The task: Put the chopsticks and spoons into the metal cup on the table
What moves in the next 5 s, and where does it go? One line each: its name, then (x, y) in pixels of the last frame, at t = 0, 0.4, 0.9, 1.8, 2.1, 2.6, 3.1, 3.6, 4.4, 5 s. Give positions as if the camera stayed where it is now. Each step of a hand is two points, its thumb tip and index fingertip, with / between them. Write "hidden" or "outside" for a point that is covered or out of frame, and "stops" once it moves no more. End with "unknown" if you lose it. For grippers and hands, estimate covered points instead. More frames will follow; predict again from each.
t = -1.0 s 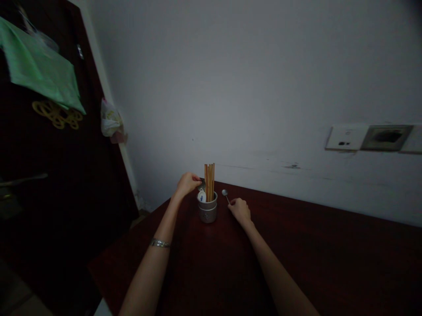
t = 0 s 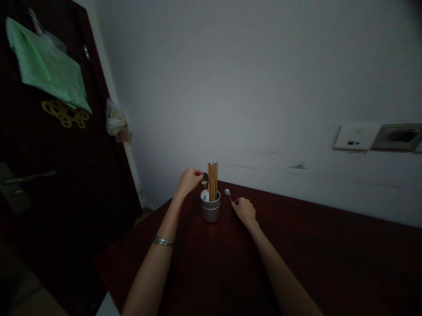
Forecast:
large metal spoon: (206, 183) (203, 173) (206, 164) (208, 158) (190, 168) (176, 210) (177, 214) (177, 216) (173, 220) (173, 220)
left hand: (204, 175)/(204, 176) (200, 161)/(201, 159) (194, 150)/(194, 146) (209, 158)/(209, 160) (191, 167)/(191, 168) (177, 210)/(175, 212) (176, 215)/(175, 217) (176, 218)/(175, 216) (206, 191)/(204, 194) (206, 190)/(205, 192)
right hand: (233, 202)/(236, 205) (237, 184)/(237, 185) (213, 178)/(210, 169) (209, 176)/(207, 173) (218, 170)/(213, 168) (225, 175)/(221, 177) (234, 176)/(231, 178) (249, 176)/(248, 169) (248, 176)/(246, 170) (246, 178)/(241, 175)

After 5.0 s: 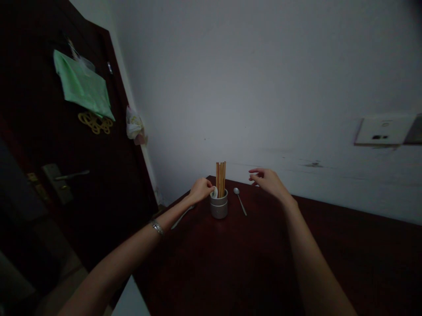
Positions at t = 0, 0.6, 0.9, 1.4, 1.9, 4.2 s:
white ceramic soup spoon: (214, 192) (216, 172) (218, 163) (212, 192) (201, 251) (209, 250)
left hand: (214, 187)/(213, 190) (210, 159)/(210, 161) (208, 151)/(208, 153) (196, 167)/(200, 171) (188, 184)/(194, 188) (217, 176)/(218, 177)
right hand: (252, 176)/(248, 173) (255, 172)/(254, 167) (231, 176)/(225, 172) (227, 199)/(227, 204) (217, 246)/(216, 255) (221, 246)/(222, 256)

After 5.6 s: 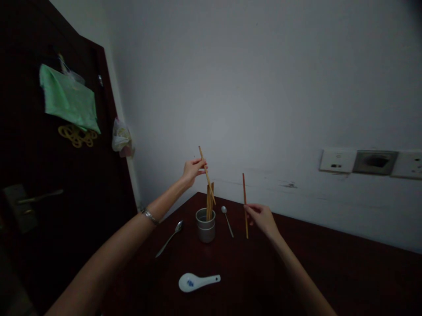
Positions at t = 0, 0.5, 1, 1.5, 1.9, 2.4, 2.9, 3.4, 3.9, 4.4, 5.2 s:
dark wooden chopstick: (245, 205) (247, 224) stops
wooden chopstick: (207, 176) (193, 202) (194, 214) (195, 228) stops
wooden chopstick: hidden hidden hidden hidden hidden (200, 192) (212, 205) (184, 217) (143, 262) (142, 271) (144, 269)
light wooden chopstick: hidden hidden hidden hidden hidden (200, 191) (210, 206) (221, 224) (233, 260) (226, 259) (225, 259)
left hand: (207, 162)/(207, 163) (199, 193)/(198, 195) unknown
right hand: (245, 208)/(244, 209) (246, 228)/(244, 233) (246, 228)/(245, 229) (248, 223)/(246, 227) (249, 223)/(246, 229) (250, 223)/(247, 225) (223, 211)/(219, 210) (224, 233)/(223, 234) (239, 265)/(237, 265) (232, 268)/(232, 263) (236, 241)/(237, 241)

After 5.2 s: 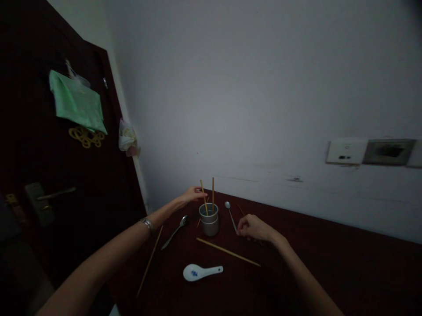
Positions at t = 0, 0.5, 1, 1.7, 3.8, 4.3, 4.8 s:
wooden chopstick: (204, 197) (210, 197) (209, 197) (200, 185) (197, 213) (194, 215) (192, 216)
dark wooden chopstick: (213, 195) (213, 195) (213, 196) (215, 183) (247, 203) stops
left hand: (206, 195)/(204, 189) (212, 197)/(212, 196) (213, 197)/(210, 197) (201, 175)/(199, 175) (198, 205)/(198, 205) (195, 204)/(195, 203) unknown
right hand: (239, 234)/(239, 235) (224, 206)/(222, 200) (212, 201)/(210, 196) (215, 181)/(216, 180) (262, 209)/(260, 208) (283, 222)/(279, 220) (283, 222)/(279, 221)

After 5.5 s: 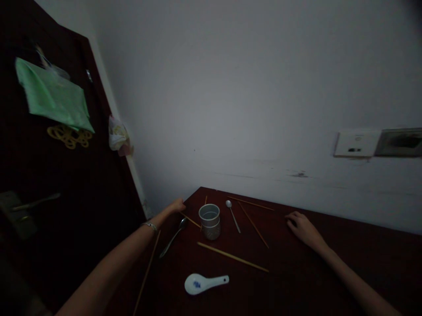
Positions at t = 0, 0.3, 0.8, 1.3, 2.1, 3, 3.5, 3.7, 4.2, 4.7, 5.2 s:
wooden chopstick: (205, 204) (205, 204) (205, 204) (205, 204) (205, 204) (205, 204) (205, 204) (204, 214) (204, 213) (205, 214) (206, 216)
metal cup: (210, 222) (210, 222) (212, 214) (213, 197) stops
left hand: (185, 208)/(184, 210) (207, 200)/(206, 206) (206, 204)/(206, 207) (209, 191)/(209, 193) (205, 185)/(206, 192) (205, 210)/(206, 212) (200, 214)/(201, 216) (201, 214)/(203, 215) (204, 221)/(202, 221) (210, 222)/(207, 218) (216, 221)/(213, 220)
right hand: (288, 221)/(284, 219) (288, 221)/(284, 219) (288, 221)/(283, 219) (288, 221)/(284, 218) (289, 220)/(284, 218) (306, 248)/(298, 242) (259, 272)/(254, 265) (259, 272)/(254, 270) (259, 273)/(253, 269) (261, 279)/(256, 275) (259, 271)/(254, 268)

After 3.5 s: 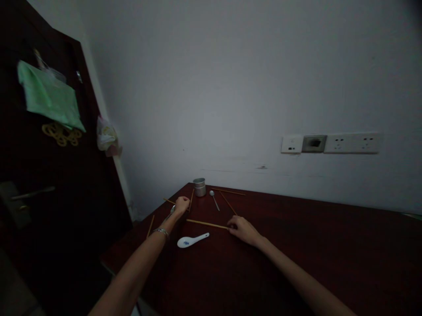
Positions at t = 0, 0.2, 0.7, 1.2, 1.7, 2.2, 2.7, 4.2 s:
left hand: (188, 201)/(190, 202) (189, 200)/(191, 201) (192, 206)/(190, 206) (197, 207)/(194, 205) (202, 205)/(199, 205) (248, 218)/(243, 219) (286, 237)/(284, 230) (280, 234)/(278, 226)
right hand: (230, 230)/(228, 228) (230, 230)/(227, 231) (230, 231)/(227, 230) (231, 234)/(228, 233) (230, 229)/(227, 229) (250, 219)/(246, 216) (318, 244)/(313, 235) (328, 252)/(320, 242)

